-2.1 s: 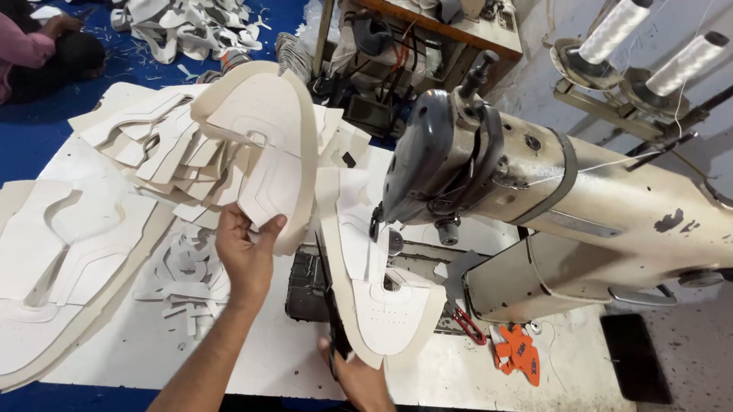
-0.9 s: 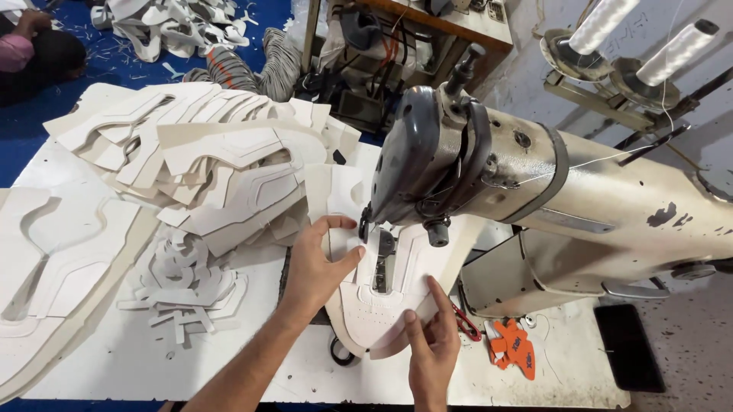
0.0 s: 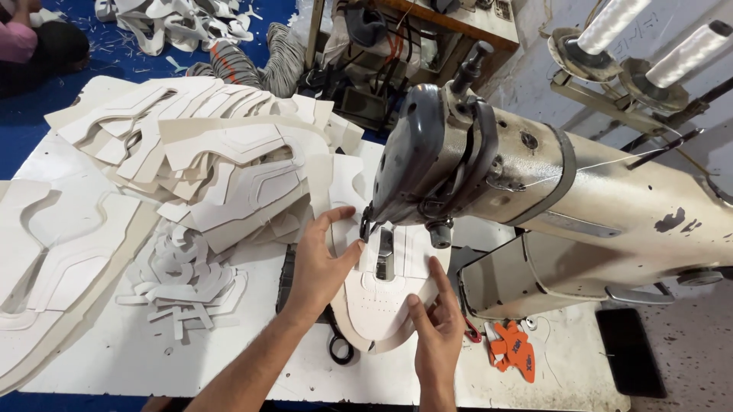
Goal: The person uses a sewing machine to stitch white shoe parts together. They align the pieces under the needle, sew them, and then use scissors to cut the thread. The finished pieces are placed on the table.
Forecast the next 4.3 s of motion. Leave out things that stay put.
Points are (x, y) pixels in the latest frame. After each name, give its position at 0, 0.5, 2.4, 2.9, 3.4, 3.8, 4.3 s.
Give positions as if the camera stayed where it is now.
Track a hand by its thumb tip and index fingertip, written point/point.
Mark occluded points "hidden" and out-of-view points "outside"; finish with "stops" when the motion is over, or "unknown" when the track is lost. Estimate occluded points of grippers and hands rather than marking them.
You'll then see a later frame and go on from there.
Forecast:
left hand: (362, 243)/(351, 211) (358, 265)/(353, 235) (361, 275)/(355, 243) (361, 278)/(355, 246) (361, 270)/(355, 239) (357, 267)/(350, 232) (357, 252)/(349, 214)

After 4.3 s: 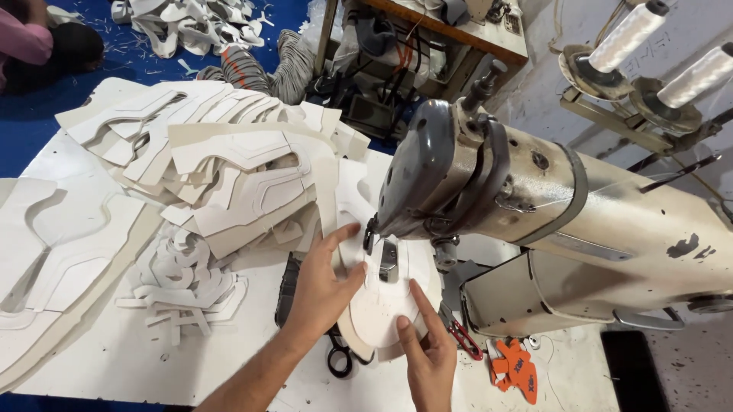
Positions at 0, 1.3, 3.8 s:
white shoe upper with beige lining: (380, 275) (332, 245) (365, 281)
left hand: (363, 266)/(356, 226) (348, 296)/(336, 247) (307, 344)/(310, 344)
right hand: (399, 318)/(413, 287) (577, 309)/(633, 295) unknown

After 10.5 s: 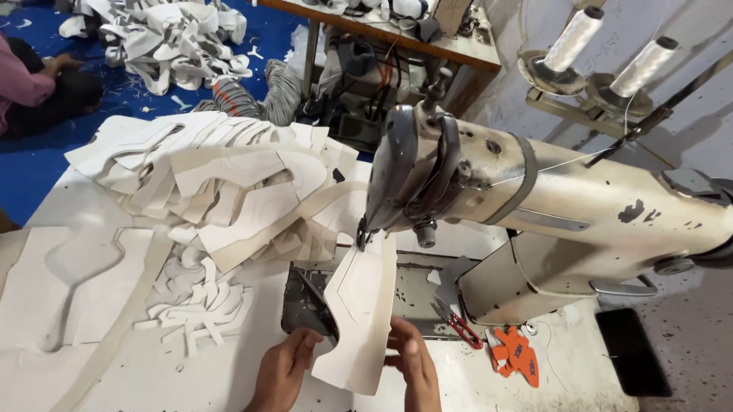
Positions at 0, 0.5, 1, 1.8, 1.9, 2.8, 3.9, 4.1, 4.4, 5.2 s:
white shoe upper with beige lining: (361, 272) (365, 269) (371, 266) (372, 255) (371, 255) (370, 251) (370, 241) (371, 240) (368, 240) (378, 236)
left hand: (310, 338)/(316, 340) (328, 293)/(339, 289) (356, 289)/(356, 270) (358, 264)/(361, 247) (359, 261)/(360, 244) (360, 253)/(361, 242) (359, 283)/(348, 255) (355, 276)/(348, 250) (350, 266)/(348, 241) (350, 214)/(361, 212)
right hand: (411, 336)/(392, 320) (375, 318)/(370, 313) (386, 317)/(379, 313) (391, 289)/(385, 289) (392, 285)/(385, 285) (388, 280)/(379, 279) (381, 272)/(376, 270) (379, 269)/(400, 258) (374, 263)/(396, 233) (385, 261)/(403, 237)

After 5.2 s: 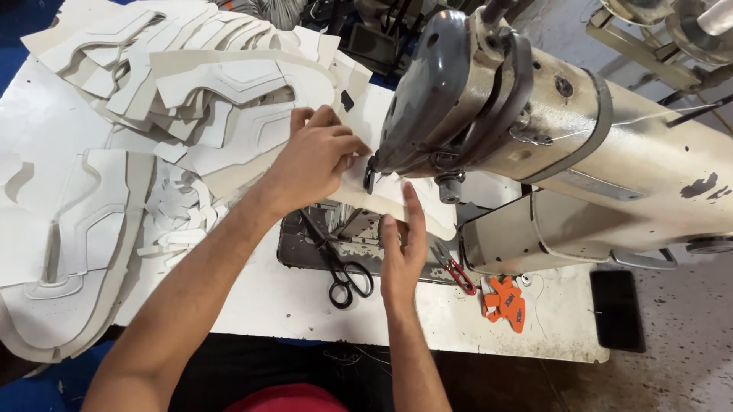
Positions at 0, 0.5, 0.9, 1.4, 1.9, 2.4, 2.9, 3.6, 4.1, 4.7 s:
white shoe upper with beige lining: (384, 189) (370, 176) (359, 190) stops
white shoe upper with beige lining: (63, 246) (63, 246) (29, 236) (237, 290) (347, 284) (342, 287) (339, 290) stops
small curved white strip: hidden hidden hidden hidden hidden (204, 250) (299, 303) (319, 280) stops
left hand: (350, 158)/(363, 155) (155, 238)/(84, 220) (32, 273)/outside (183, 341)/(161, 298) (314, 305)/(313, 285) (211, 256)/(210, 248) (304, 326)/(301, 312) (323, 305)/(319, 295) stops
right hand: (388, 216)/(411, 187) (415, 202)/(429, 175) (404, 243)/(453, 205) (343, 344)/(338, 313) (351, 311)/(370, 285) (347, 308)/(350, 282) (349, 315)/(347, 282) (338, 327)/(343, 280) (344, 324)/(343, 279) (325, 324)/(342, 279)

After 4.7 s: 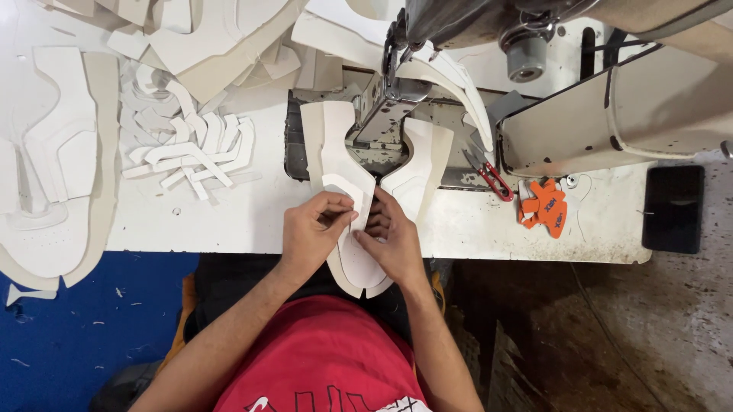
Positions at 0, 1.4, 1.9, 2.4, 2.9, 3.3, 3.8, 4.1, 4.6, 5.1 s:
white shoe upper with beige lining: (366, 197) (375, 193) (360, 205) (358, 201) (362, 195) (359, 194) (354, 150) (348, 132) (350, 123) (357, 125)
small curved white strip: (348, 188) (352, 172) (351, 189) (357, 201) (362, 200) (373, 183) (384, 121) (381, 99) (386, 90) (394, 83)
left hand: (354, 214)/(349, 204) (349, 224)/(345, 202) (351, 241)/(340, 208) (343, 232)/(333, 200) (347, 204)/(346, 197) (383, 174)/(378, 141) (392, 119)/(394, 91) (393, 86)/(397, 54) (389, 83)/(387, 28) (387, 100)/(375, 66)
right hand: (355, 235)/(372, 186) (406, 236)/(422, 209) (400, 217)/(407, 187) (367, 215)/(367, 219) (370, 221)/(373, 227) (373, 211)/(365, 213) (382, 157)/(364, 165) (379, 130)/(359, 140) (383, 114)/(366, 120) (401, 106)/(388, 116)

